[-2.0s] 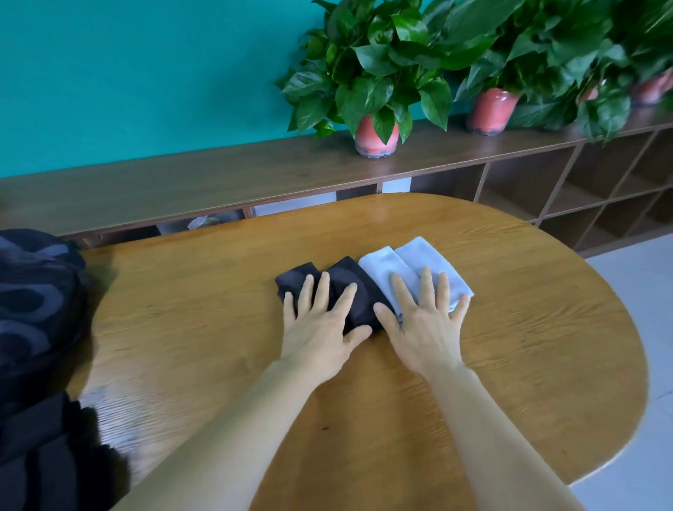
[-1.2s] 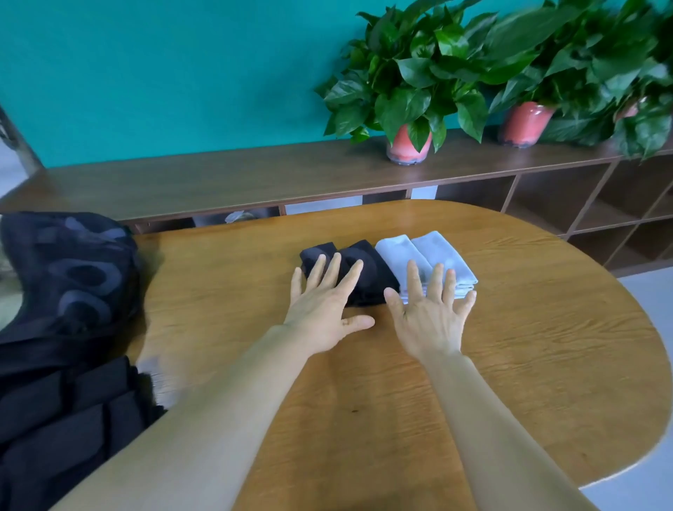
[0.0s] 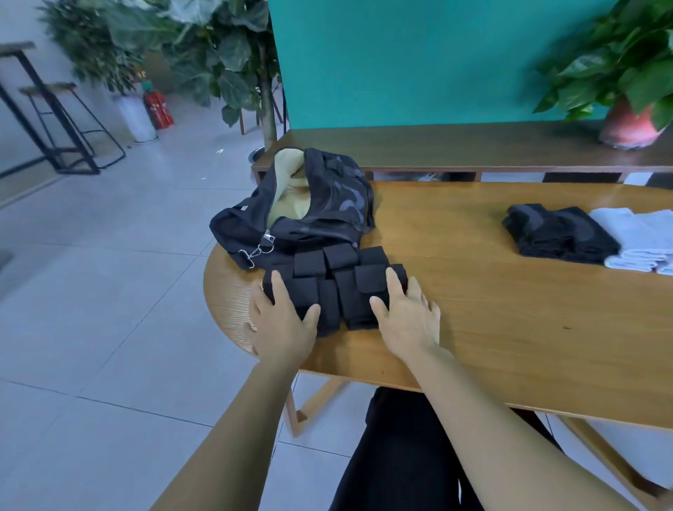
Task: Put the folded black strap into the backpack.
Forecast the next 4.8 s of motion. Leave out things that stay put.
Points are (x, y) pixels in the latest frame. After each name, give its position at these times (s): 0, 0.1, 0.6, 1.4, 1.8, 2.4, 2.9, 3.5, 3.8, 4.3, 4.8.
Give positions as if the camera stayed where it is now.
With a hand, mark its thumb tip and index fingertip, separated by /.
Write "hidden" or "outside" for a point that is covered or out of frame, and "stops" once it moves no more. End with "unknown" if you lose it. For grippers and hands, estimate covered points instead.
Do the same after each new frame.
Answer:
pile of wide black velcro wraps: (334, 299) (336, 299) (344, 304) (459, 304) (524, 303) (581, 288) (588, 281) (601, 276) stops
stack of folded black straps: (355, 256) (355, 256) (355, 256) (355, 256) (355, 256) (355, 256) (355, 256) (355, 256) (355, 256) (350, 263) (370, 273)
folded black strap: (279, 271) (279, 271) (279, 271) (279, 271) (279, 271) (279, 271) (279, 271) (279, 271) (279, 271) (275, 273) (294, 281)
folded black strap: (309, 262) (309, 262) (309, 262) (309, 262) (309, 262) (309, 262) (309, 262) (309, 262) (309, 262) (306, 265) (324, 271)
left hand: (312, 302)/(269, 270) (315, 303)/(271, 274) (330, 313)/(288, 287) (460, 307)/(417, 275) (531, 297)/(489, 264) (576, 269)/(545, 243) (579, 259)/(548, 235) (508, 249)/(480, 226) (384, 241)/(370, 219) (328, 277)/(312, 249) (334, 295)/(336, 259)
right hand: (378, 294)/(393, 267) (379, 296)/(393, 270) (392, 307)/(405, 280) (536, 316)/(549, 290) (618, 316)/(629, 292) outside outside (585, 271)/(606, 247) (428, 260)/(445, 236) (333, 282)/(339, 248) (356, 292)/(358, 258)

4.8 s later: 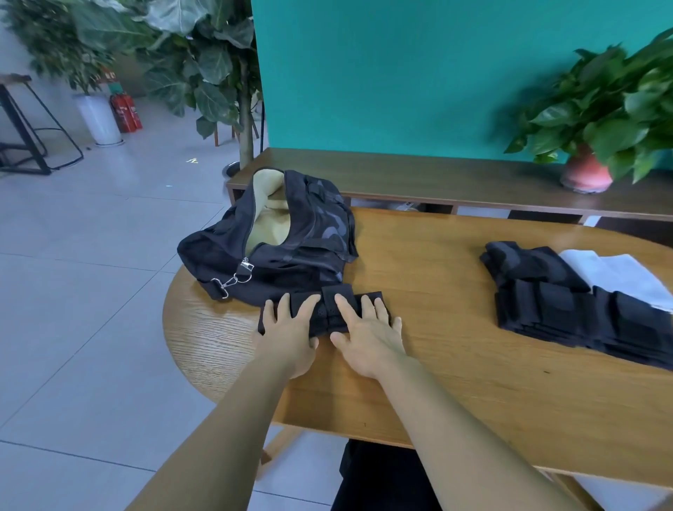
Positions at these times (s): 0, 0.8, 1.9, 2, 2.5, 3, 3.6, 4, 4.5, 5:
black backpack with beige lining: (277, 235) (277, 235) (277, 235) (277, 235) (277, 235) (277, 235) (273, 241) (290, 251) (346, 279) (366, 294)
stack of folded black straps: (351, 307) (474, 343) (617, 376) (617, 375) (624, 376) stops
folded black strap: (269, 315) (392, 333) (522, 344) stops
folded black strap: (303, 305) (429, 331) (568, 351) (567, 350) (576, 349) stops
left hand: (313, 331)/(316, 291) (425, 364)/(443, 318) (539, 390)/(587, 334) (539, 390)/(591, 332) (528, 378)/(591, 317) (381, 295)/(400, 232) (280, 247)/(275, 228) (308, 258)/(308, 243) (408, 313)/(399, 285) (402, 264)/(391, 236)
right hand: (336, 329)/(339, 291) (468, 365)/(472, 323) (614, 393)/(632, 351) (614, 393)/(632, 350) (639, 386)/(654, 325) (448, 298)/(447, 248) (296, 261)/(292, 229) (357, 309)/(346, 291) (432, 296)/(417, 290) (448, 277)/(438, 266)

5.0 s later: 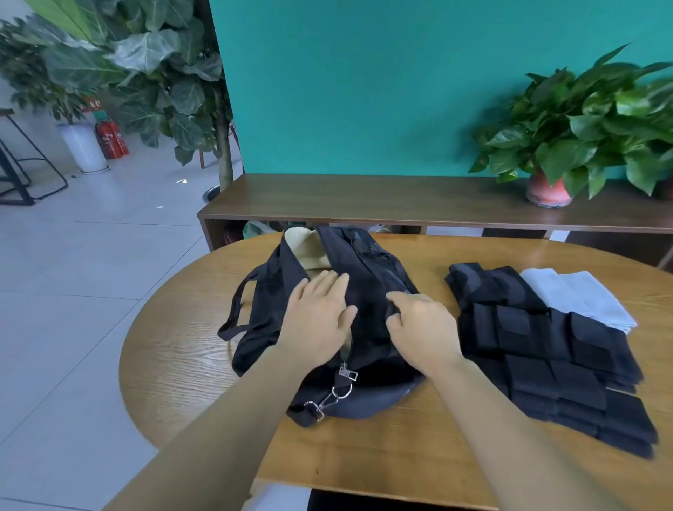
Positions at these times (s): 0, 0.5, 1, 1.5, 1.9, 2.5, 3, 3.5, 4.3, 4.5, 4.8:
black backpack with beige lining: (336, 321) (337, 339) (349, 340) (350, 347) (350, 351) (353, 345) (357, 349) (357, 350) (344, 345) (351, 340) (349, 335)
left hand: (353, 300)/(344, 270) (305, 293)/(300, 247) (295, 298)/(314, 248) (272, 292)/(306, 244) (291, 287)/(271, 243) (304, 279)/(315, 239) (296, 275)/(309, 233) (294, 276)/(307, 234) (313, 294)/(319, 248) (312, 296)/(318, 253) (307, 302)/(317, 266)
right hand: (400, 310)/(393, 297) (379, 290)/(384, 264) (426, 278)/(426, 259) (390, 316)/(408, 288) (377, 319)/(384, 281) (359, 298)/(376, 258) (326, 317)/(341, 300) (342, 302)/(342, 268) (446, 350)/(450, 330) (502, 380)/(508, 345) (489, 406)/(493, 359)

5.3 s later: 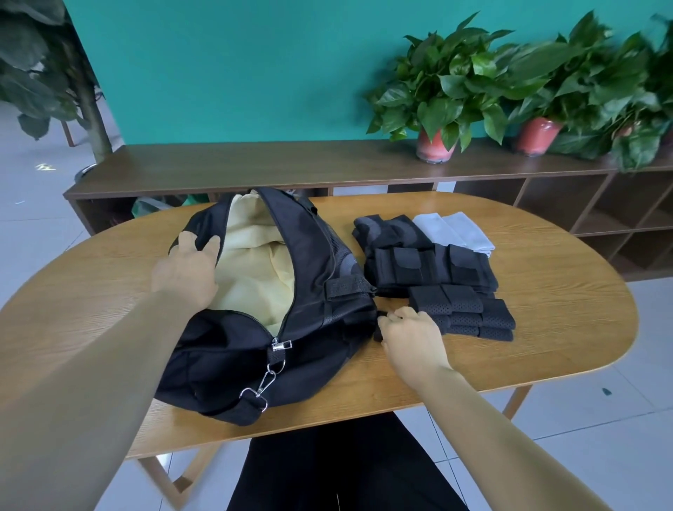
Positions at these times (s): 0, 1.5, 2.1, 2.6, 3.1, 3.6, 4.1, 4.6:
folded black strap: (391, 319) (220, 271) (222, 267) (218, 266) stops
folded black strap: (381, 334) (381, 334) (381, 334) (381, 334) (381, 334) (381, 334) (385, 322) (389, 309)
left hand: (204, 278)/(211, 234) (180, 262)/(178, 223) (181, 262)/(177, 222) (184, 267)/(178, 222) (180, 268)/(177, 222) (185, 277)/(184, 229) unknown
right hand: (392, 335)/(383, 325) (235, 281)/(219, 254) (227, 281)/(215, 258) (225, 267)/(215, 249) (238, 284)/(216, 271) (264, 270)/(252, 267) unknown

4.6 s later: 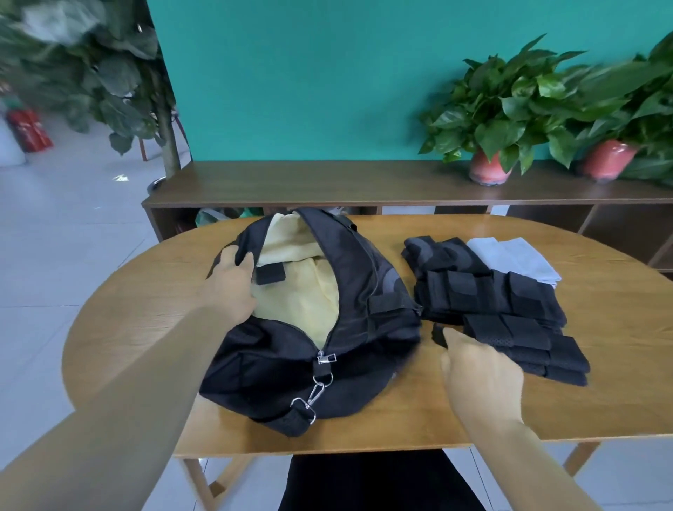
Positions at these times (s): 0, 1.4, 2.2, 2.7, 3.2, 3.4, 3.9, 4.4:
black backpack with beige lining: (310, 318) (310, 323) (308, 317) (306, 316) (309, 316) (308, 315) (304, 318) (297, 315)
stack of folded black straps: (545, 349) (545, 349) (534, 344) (492, 344) (504, 348) stops
folded black strap: (446, 336) (299, 267) stops
folded black strap: (487, 330) (487, 330) (481, 329) (439, 325) (438, 326) (437, 327) (370, 290) (315, 259)
left hand: (244, 295)/(247, 257) (246, 292)/(246, 249) (254, 306)/(258, 268) (256, 310)/(259, 274) (254, 308)/(258, 268) (254, 310)/(257, 269) (252, 299)/(254, 256) (239, 292)/(243, 242)
right hand: (459, 376)/(450, 361) (307, 281)/(295, 255) (506, 336)/(515, 317) (454, 344)/(472, 316) (438, 348)/(437, 334) (456, 365)/(448, 359) (372, 299)/(363, 280) (328, 274)/(319, 269)

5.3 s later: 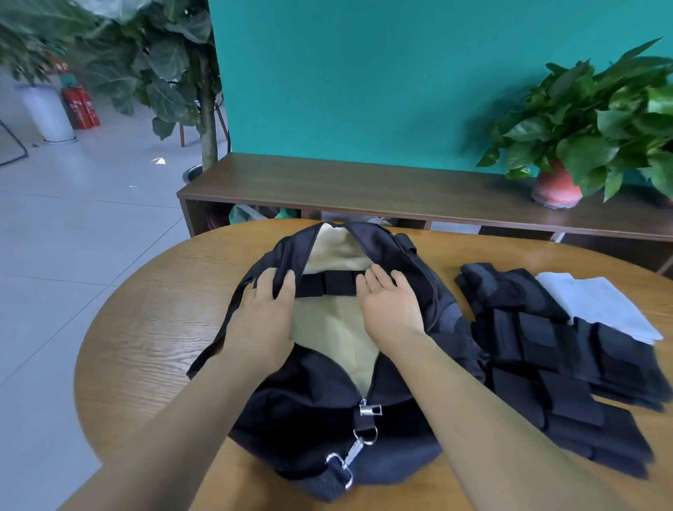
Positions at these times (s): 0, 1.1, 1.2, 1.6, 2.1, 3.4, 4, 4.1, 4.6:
black backpack with beige lining: (347, 356) (344, 346) (343, 347) (344, 355) (352, 354) (344, 343) (369, 354) (381, 359) (390, 363)
folded black strap: (369, 281) (381, 290) stops
folded black strap: (516, 395) hidden hidden (302, 302) (307, 304) (342, 322) stops
folded black strap: hidden (504, 407) (504, 407) (504, 407) (504, 407) (509, 438) (360, 313) (361, 309) (367, 315)
left hand: (279, 324)/(288, 263) (282, 332)/(288, 278) (280, 328)/(287, 274) (274, 318)/(285, 266) (281, 325)/(291, 270) (288, 344)/(290, 293) (305, 334)/(322, 278) (317, 335)/(333, 279) (329, 339)/(338, 284)
right hand: (372, 299)/(364, 266) (548, 402)/(529, 364) (500, 371)/(479, 335) (337, 342)/(318, 326) (305, 341)/(310, 321) (544, 491)/(518, 467) (393, 335)/(373, 336) (390, 342)/(373, 336) (377, 361)/(376, 329)

